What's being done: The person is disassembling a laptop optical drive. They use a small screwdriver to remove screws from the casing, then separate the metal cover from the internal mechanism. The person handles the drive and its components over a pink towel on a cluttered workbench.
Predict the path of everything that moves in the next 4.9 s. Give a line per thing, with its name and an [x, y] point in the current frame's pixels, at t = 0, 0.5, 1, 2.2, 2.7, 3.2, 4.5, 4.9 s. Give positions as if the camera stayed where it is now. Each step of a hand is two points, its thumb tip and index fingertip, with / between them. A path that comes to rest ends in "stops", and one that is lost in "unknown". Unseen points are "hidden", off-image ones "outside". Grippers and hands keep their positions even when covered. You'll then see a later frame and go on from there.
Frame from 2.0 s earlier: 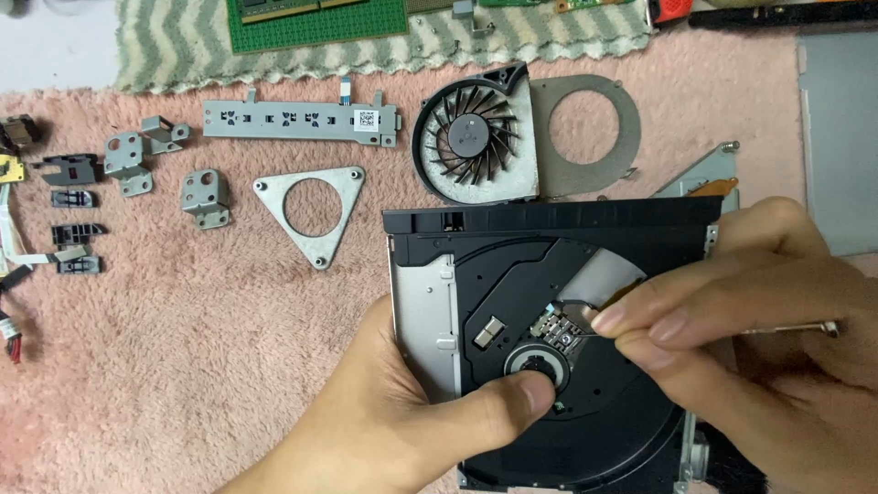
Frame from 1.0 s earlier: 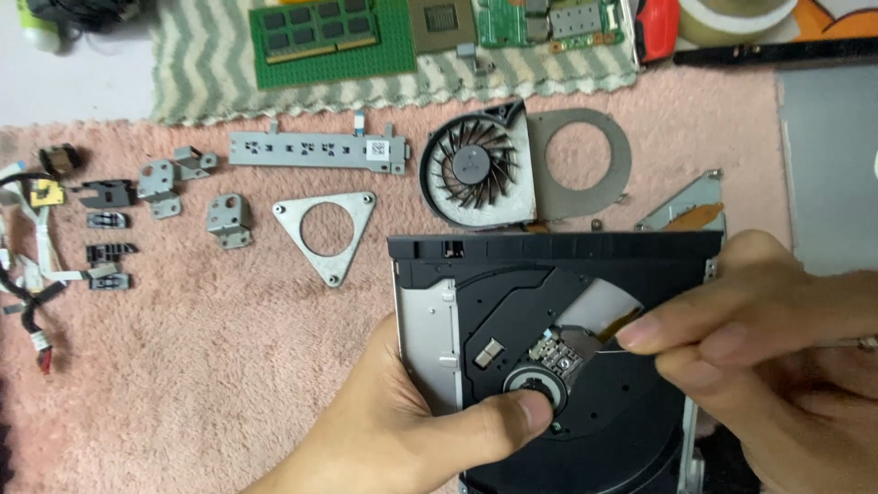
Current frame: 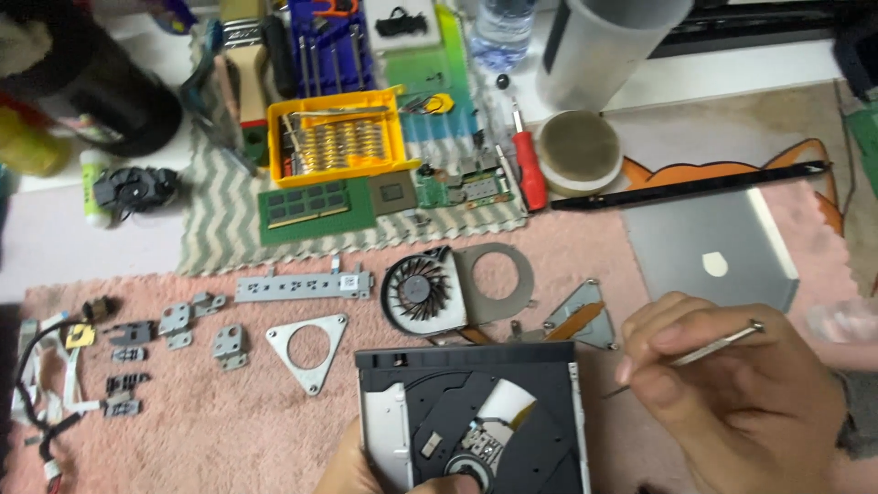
black and silver laptop optical drive: [477, 456] [449, 457] [457, 456] [508, 454] [510, 462] [505, 462] [491, 465] [486, 467]
small silver precision screwdriver: [689, 358] [655, 361] [611, 408] [621, 330] [619, 326] [625, 333] [606, 340] [596, 347]
left hand: [523, 476]/[525, 390] [500, 454]/[512, 388] [515, 456]/[522, 391] [387, 482]/[401, 382] [377, 460]/[446, 412] [380, 439]/[449, 402] [403, 402]/[456, 395] [377, 412]/[439, 402]
right hand: [647, 324]/[658, 317] [661, 342]/[667, 341] [637, 338]/[641, 340] [609, 348]/[591, 357] [610, 349]/[579, 322] [613, 352]/[583, 347] [614, 358]/[640, 418] [590, 366]/[620, 416]

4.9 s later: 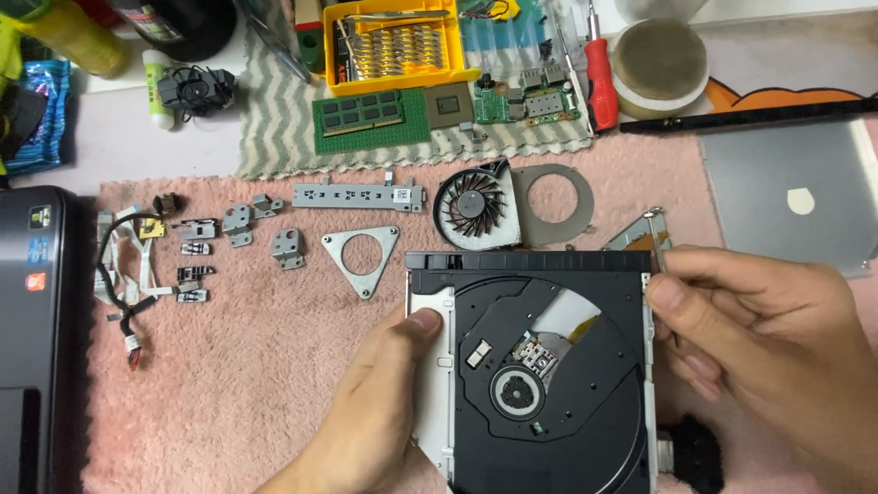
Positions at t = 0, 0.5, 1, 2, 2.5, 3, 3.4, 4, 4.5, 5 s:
black and silver laptop optical drive: [532, 373] [530, 370] [533, 374] [531, 373] [528, 375] [527, 376] [456, 303] [434, 286] [439, 295] [445, 281]
small silver precision screwdriver: [660, 266] [654, 266] [654, 265] [652, 267] [653, 270] [653, 270] [784, 290] [702, 339] [700, 330] [705, 339]
left hand: [428, 314]/[487, 314] [441, 313]/[493, 309] [465, 322]/[494, 346] [467, 318]/[491, 351] [467, 321]/[499, 346] [467, 321]/[491, 354] [476, 308]/[500, 328] [485, 290]/[502, 293] [498, 280]/[503, 269] [483, 267]/[475, 240]
right hand: [652, 284]/[678, 336] [650, 279]/[626, 260] [645, 281]/[621, 260] [644, 274]/[625, 305] [644, 283]/[646, 328] [644, 284]/[635, 325] [677, 292]/[674, 326] [588, 321]/[598, 356] [608, 308]/[625, 343] [621, 305]/[648, 344]

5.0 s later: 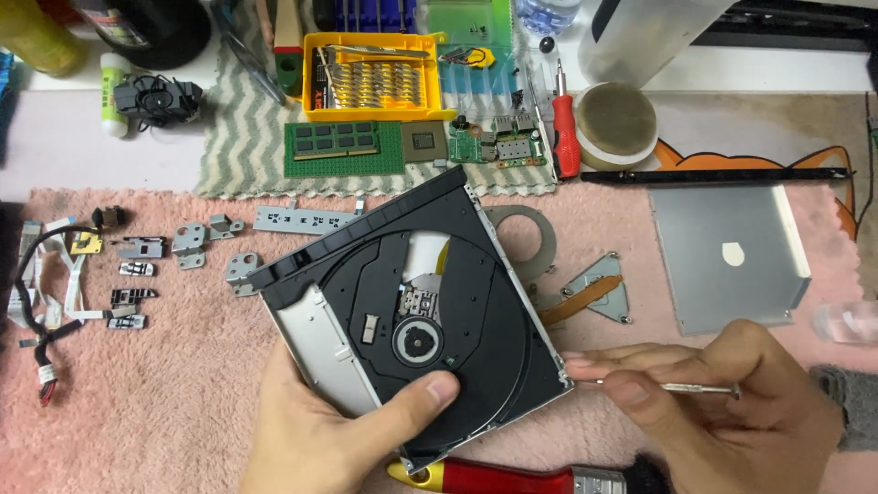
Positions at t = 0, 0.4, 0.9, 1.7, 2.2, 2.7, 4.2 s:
black and silver laptop optical drive: [414, 321] [398, 337] [397, 329] [397, 320] [393, 323] [399, 325] [411, 332]
small silver precision screwdriver: [658, 386] [671, 417] [664, 418] [650, 402] [637, 411] [650, 406] [652, 448]
left hand: [455, 309]/[446, 280] [443, 347]/[426, 302] [448, 336]/[411, 273] [442, 374]/[404, 312] [432, 376]/[380, 319] [428, 376]/[380, 302] [480, 360]/[438, 272]
right hand: [582, 349]/[607, 389] [650, 380]/[683, 417] [662, 368]/[711, 413] [608, 384]/[633, 396] [585, 383]/[606, 391] [601, 362]/[641, 428] [637, 389]/[626, 398]

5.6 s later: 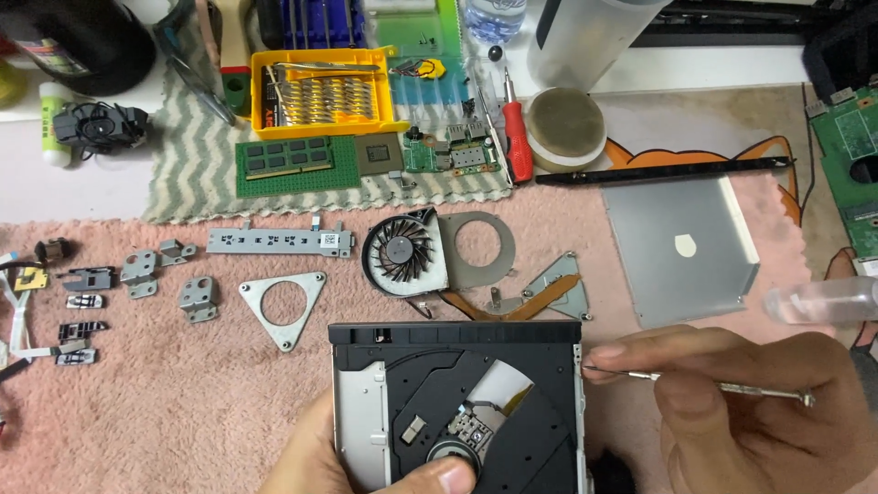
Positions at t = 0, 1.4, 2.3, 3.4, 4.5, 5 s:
black and silver laptop optical drive: [461, 439] [456, 442] [452, 440] [441, 418] [462, 409] [454, 403]
small silver precision screwdriver: [700, 383] [668, 386] [679, 380] [628, 319] [651, 292] [654, 275]
left hand: [495, 402]/[476, 291] [499, 437]/[513, 331] [433, 445]/[478, 367] [501, 470]/[491, 366] [429, 413]/[440, 343] [440, 446]/[454, 346]
right hand: [574, 356]/[577, 358] [644, 372]/[666, 370] [667, 363]/[683, 347] [643, 306]/[650, 303] [635, 283]/[614, 282] [640, 263]/[608, 274]

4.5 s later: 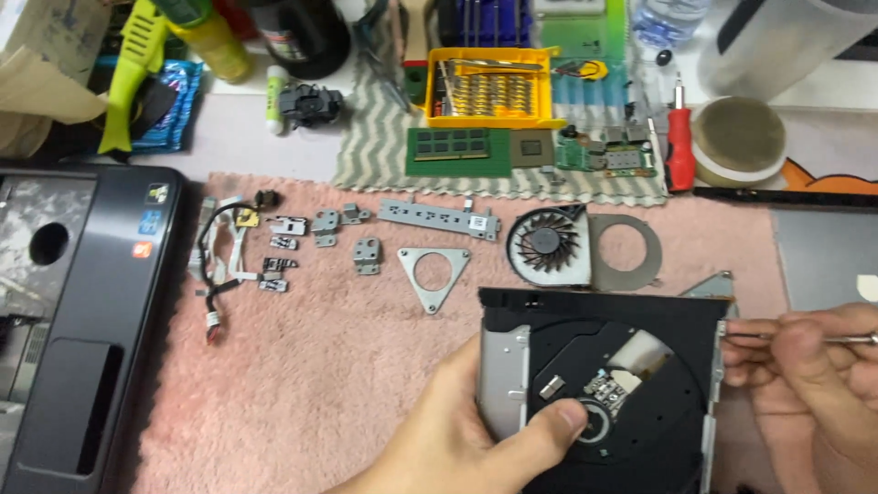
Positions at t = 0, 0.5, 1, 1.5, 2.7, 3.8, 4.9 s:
black and silver laptop optical drive: [601, 405] [597, 397] [626, 491] outside outside [565, 348] [581, 362]
small silver precision screwdriver: [807, 338] [810, 320] [722, 418] [664, 423] [679, 439] [822, 369] outside
left hand: [574, 399]/[577, 339] [587, 432]/[595, 345] outside/[647, 422] outside/[642, 451] outside/[639, 447] [542, 353]/[547, 301] [553, 374]/[574, 335]
right hand: [787, 324]/[755, 319] [796, 303]/[744, 309] [688, 411]/[698, 394] [620, 421]/[609, 420] [621, 438]/[618, 420] [846, 391]/[768, 365] outside

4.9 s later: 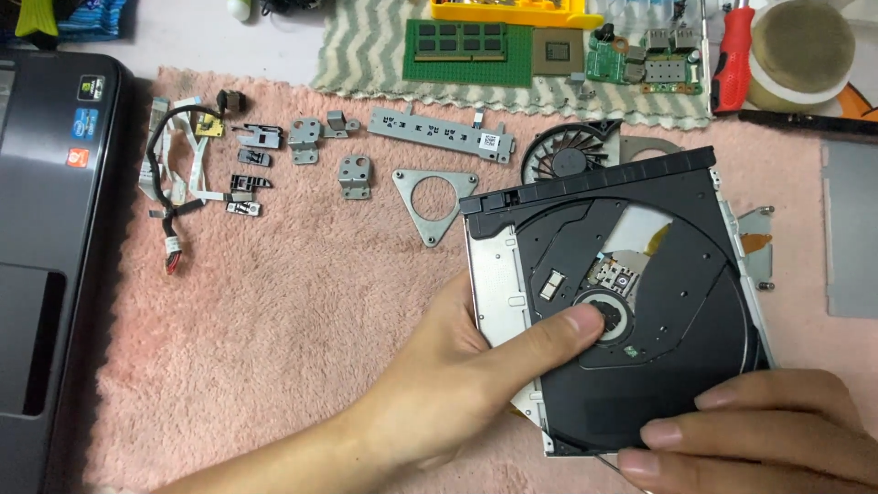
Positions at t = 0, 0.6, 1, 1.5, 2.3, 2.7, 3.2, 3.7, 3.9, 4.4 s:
black and silver laptop optical drive: [617, 302] [632, 335] [639, 348] [588, 303] [596, 343] stops
small silver precision screwdriver: [656, 490] [846, 376] outside [740, 360] [766, 376] [756, 375] [770, 382] [789, 379] stops
left hand: [588, 315]/[606, 272] [609, 344]/[608, 278] [609, 323]/[619, 254] [722, 451]/[782, 392] [639, 493]/[684, 264] [608, 451]/[666, 261] [619, 472]/[670, 261] outside/[665, 257] outside/[666, 256] outside/[662, 258]
right hand: outside/[620, 454] [825, 464]/[764, 389] outside/[863, 223] [676, 369]/[611, 299] [679, 348]/[628, 282] [686, 339]/[624, 318] [694, 350]/[636, 334] [700, 351]/[628, 331] [693, 352]/[622, 330] [680, 356]/[627, 327]

